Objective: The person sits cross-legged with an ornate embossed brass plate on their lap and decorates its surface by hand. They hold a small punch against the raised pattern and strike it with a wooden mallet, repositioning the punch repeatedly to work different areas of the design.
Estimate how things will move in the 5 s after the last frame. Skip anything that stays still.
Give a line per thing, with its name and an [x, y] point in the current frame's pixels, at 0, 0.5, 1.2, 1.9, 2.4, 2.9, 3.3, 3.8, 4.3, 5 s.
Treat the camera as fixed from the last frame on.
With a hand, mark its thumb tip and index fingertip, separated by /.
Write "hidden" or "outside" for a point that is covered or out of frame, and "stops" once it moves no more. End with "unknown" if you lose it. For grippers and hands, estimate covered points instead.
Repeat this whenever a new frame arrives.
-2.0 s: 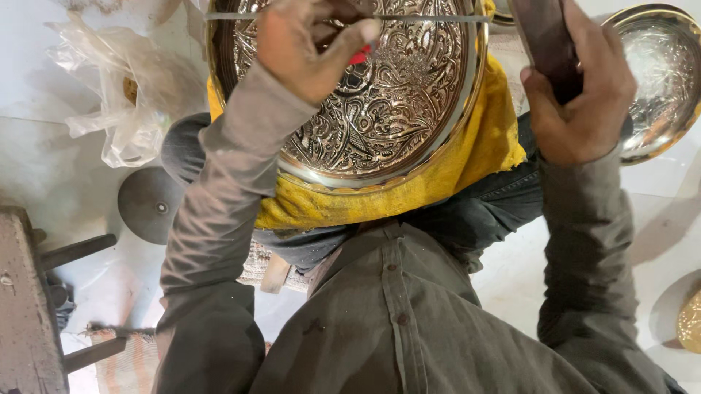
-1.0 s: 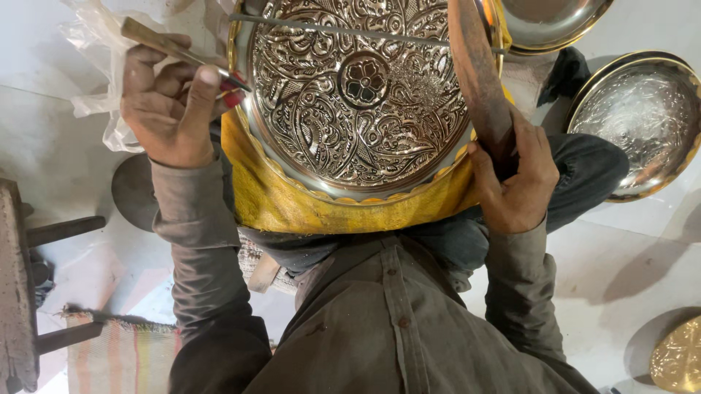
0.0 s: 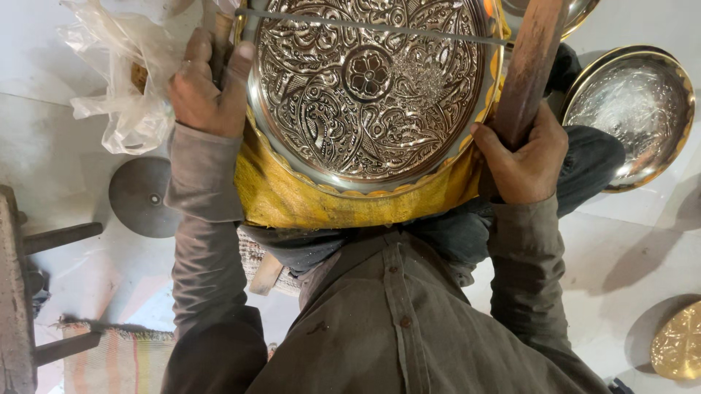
ornate embossed brass plate: [368, 72] [370, 73] [378, 79] [378, 79] [378, 79] [378, 79] [378, 79] [377, 81] [377, 89] [377, 92]
small metal punch: [222, 38] [231, 48] [391, 91] [291, 57] [246, 46] [253, 36] [261, 22] [228, 52] [242, 71] [254, 101]
wooden mallet stick: [529, 71] [527, 77] [530, 89] [537, 81] [537, 80] [537, 80] [539, 77] [536, 81] [536, 85] [534, 79]
left hand: [241, 50]/[228, 58] [236, 67]/[229, 70] [394, 121]/[384, 101] [310, 84]/[292, 62] [269, 62]/[244, 44] [272, 45]/[247, 23] [277, 30]/[254, 1] [250, 60]/[225, 78] [256, 79]/[240, 88] [266, 109]/[257, 102]
right hand: [477, 126]/[499, 110] [477, 122]/[501, 106] [483, 128]/[506, 109] [485, 132]/[509, 111] [483, 135]/[508, 114] [484, 135]/[508, 114] [485, 135]/[507, 116] [483, 135]/[512, 117] [490, 134]/[527, 114] [495, 112]/[531, 90]

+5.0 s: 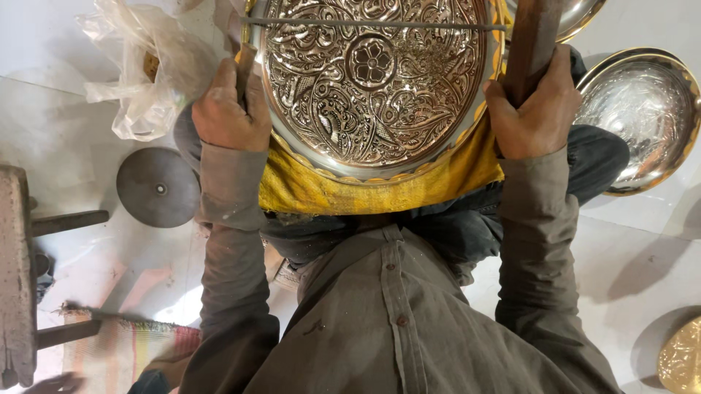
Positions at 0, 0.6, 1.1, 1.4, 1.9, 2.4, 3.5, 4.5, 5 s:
small metal punch: [245, 63] [247, 61] [247, 61] [247, 63] [230, 57] [219, 38] hidden [371, 5] hidden
wooden mallet stick: [532, 49] [529, 55] [530, 58] [530, 59] [537, 53] [530, 66] [526, 54] [503, 55] [512, 62]
left hand: [257, 72]/[248, 66] [259, 67]/[249, 83] [260, 68]/[251, 84] [260, 68]/[251, 86] [244, 58]/[237, 78] [237, 55]/[232, 53] [291, 3]/outside [367, 30]/outside unknown
right hand: [493, 86]/[530, 62] [486, 92]/[521, 72] [487, 94]/[517, 73] [486, 95]/[517, 74] [490, 94]/[522, 77] [491, 112]/[519, 102] [520, 116]/[556, 64] [515, 125]/[546, 77] [515, 129]/[546, 78]

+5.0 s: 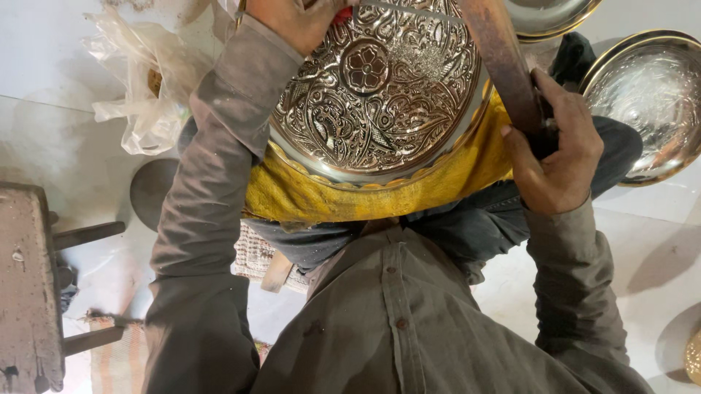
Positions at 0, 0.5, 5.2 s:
wooden mallet stick: [504, 60] [487, 67] [559, 35]
right hand: [511, 129]/[541, 76] [497, 128]/[524, 82] [533, 34]/[529, 35]

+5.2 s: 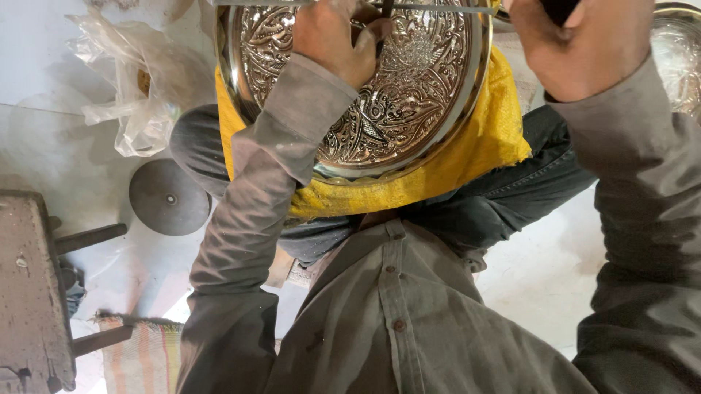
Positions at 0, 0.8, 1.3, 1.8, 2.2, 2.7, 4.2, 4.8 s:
wooden mallet stick: [559, 9] [552, 9] [549, 9] [547, 10] [544, 11] [549, 10] [521, 22] [508, 25]
left hand: [375, 20]/[382, 11] [378, 16]/[373, 11] [383, 17]/[374, 6] [382, 21]/[377, 10] [388, 25]/[379, 18] [387, 22]/[377, 19] [393, 29]/[377, 22] [394, 34]/[374, 27]
right hand: [532, 9]/[528, 10] [520, 17]/[527, 21] unknown

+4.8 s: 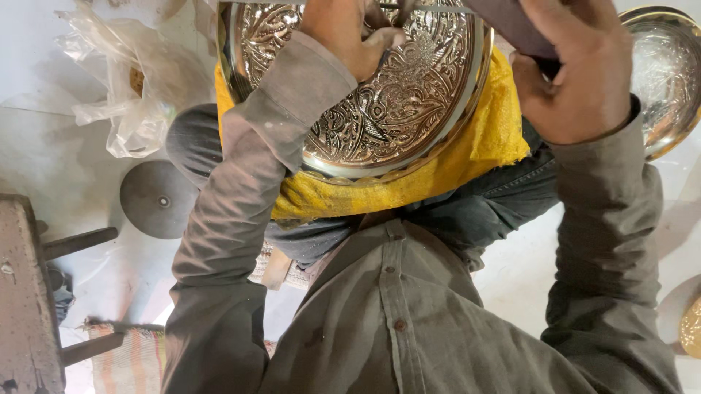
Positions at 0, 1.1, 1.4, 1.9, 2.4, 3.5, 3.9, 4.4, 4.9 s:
small metal punch: [404, 15] [416, 20] [420, 20] [421, 24] [418, 28] [415, 34] [419, 42] [417, 48] [418, 57]
wooden mallet stick: [517, 24] [497, 40] [519, 49] [530, 52] [516, 62] [521, 65] [522, 73] [523, 76] [468, 75]
left hand: [400, 33]/[379, 25] [402, 40]/[390, 27] [403, 45]/[396, 22] [402, 49]/[396, 29] [398, 50]/[399, 31] [401, 55]/[402, 22] [405, 57]/[410, 29] [386, 51]/[410, 43] [394, 65]/[410, 39]
right hand: [536, 59]/[538, 6] [506, 82]/[527, 25] [511, 94]/[533, 28] [503, 96]/[539, 33] [504, 105]/[541, 39] [492, 110]/[534, 49] [493, 121]/[533, 67] [486, 131]/[528, 80] [482, 149]/[515, 98]

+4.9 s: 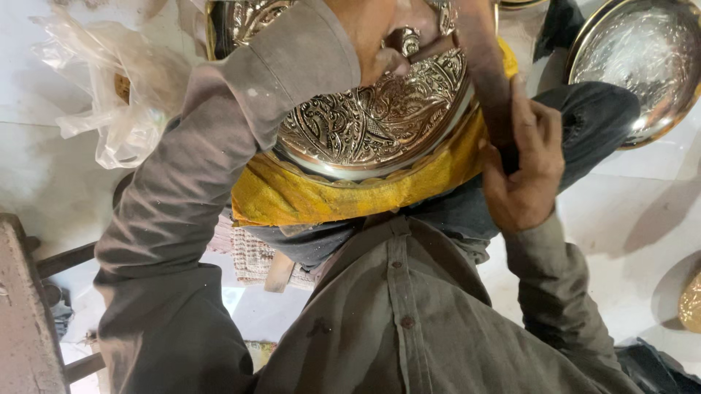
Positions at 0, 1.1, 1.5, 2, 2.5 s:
small metal punch: [432, 49] [427, 57] [427, 59] [424, 63] [421, 70]
wooden mallet stick: [485, 66] [507, 81] [549, 83] [525, 88] [474, 93]
left hand: [405, 58]/[422, 30] [406, 71]/[422, 42] [396, 62]/[425, 30] [396, 71]/[420, 47] [395, 76]/[426, 56]
right hand: [501, 142]/[539, 88] [489, 150]/[540, 98] [485, 151]/[530, 106] [480, 152]/[534, 106] [479, 150]/[539, 100]

